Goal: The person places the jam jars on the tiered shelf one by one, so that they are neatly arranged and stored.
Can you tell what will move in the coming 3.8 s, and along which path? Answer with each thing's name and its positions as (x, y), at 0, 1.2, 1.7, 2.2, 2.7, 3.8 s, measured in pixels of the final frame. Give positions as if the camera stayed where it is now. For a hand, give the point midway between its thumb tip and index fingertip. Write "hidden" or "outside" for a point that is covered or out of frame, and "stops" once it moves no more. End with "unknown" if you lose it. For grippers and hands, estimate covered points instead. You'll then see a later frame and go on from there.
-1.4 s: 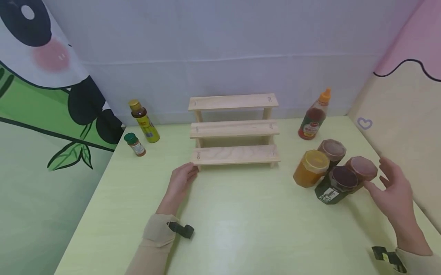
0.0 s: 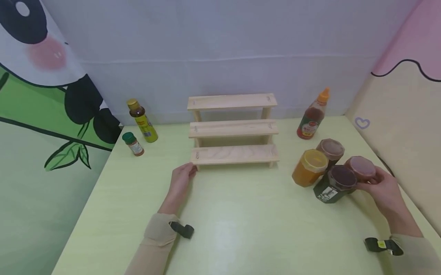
red jam jar: hidden (380, 145) (329, 135) (277, 125) (252, 105) (217, 86)

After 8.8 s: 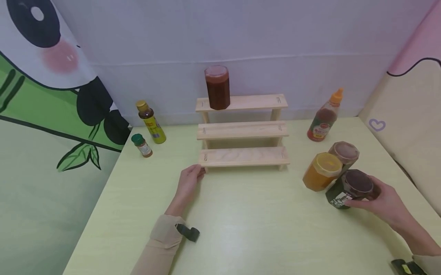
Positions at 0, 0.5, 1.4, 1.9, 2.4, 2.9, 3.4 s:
dark purple jam jar with white label: (349, 189) (350, 189) (370, 164) (331, 130) (297, 105) (279, 92) (267, 85)
right hand: (342, 190) (343, 188) (361, 164) (322, 131) (288, 103) (268, 89) (257, 84)

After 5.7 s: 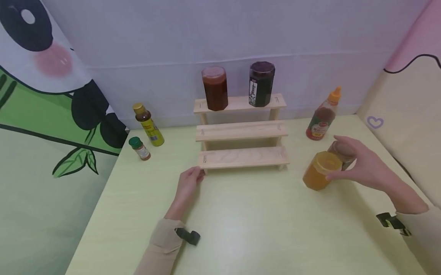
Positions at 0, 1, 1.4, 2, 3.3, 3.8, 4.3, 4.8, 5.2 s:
brown jam jar: (342, 154) (343, 154) (343, 154) (356, 140) (247, 127) (226, 119) (222, 119) stops
right hand: (321, 156) (335, 155) (334, 159) (348, 142) (240, 124) (218, 117) (213, 117) (212, 117) (215, 117)

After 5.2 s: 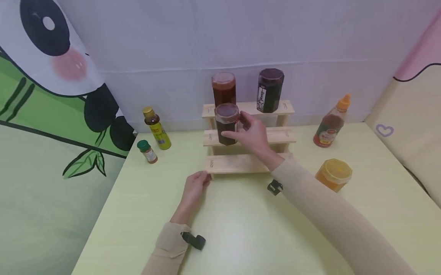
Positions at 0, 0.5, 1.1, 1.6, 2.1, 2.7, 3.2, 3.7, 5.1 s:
orange jam jar: (333, 175) (333, 175) (333, 175) (333, 175) (336, 180) (335, 180) (334, 179) (333, 166) (277, 123)
right hand: (224, 121) (242, 139) (287, 152) (326, 158) (327, 173) (323, 178) (322, 176) (319, 161) (265, 121)

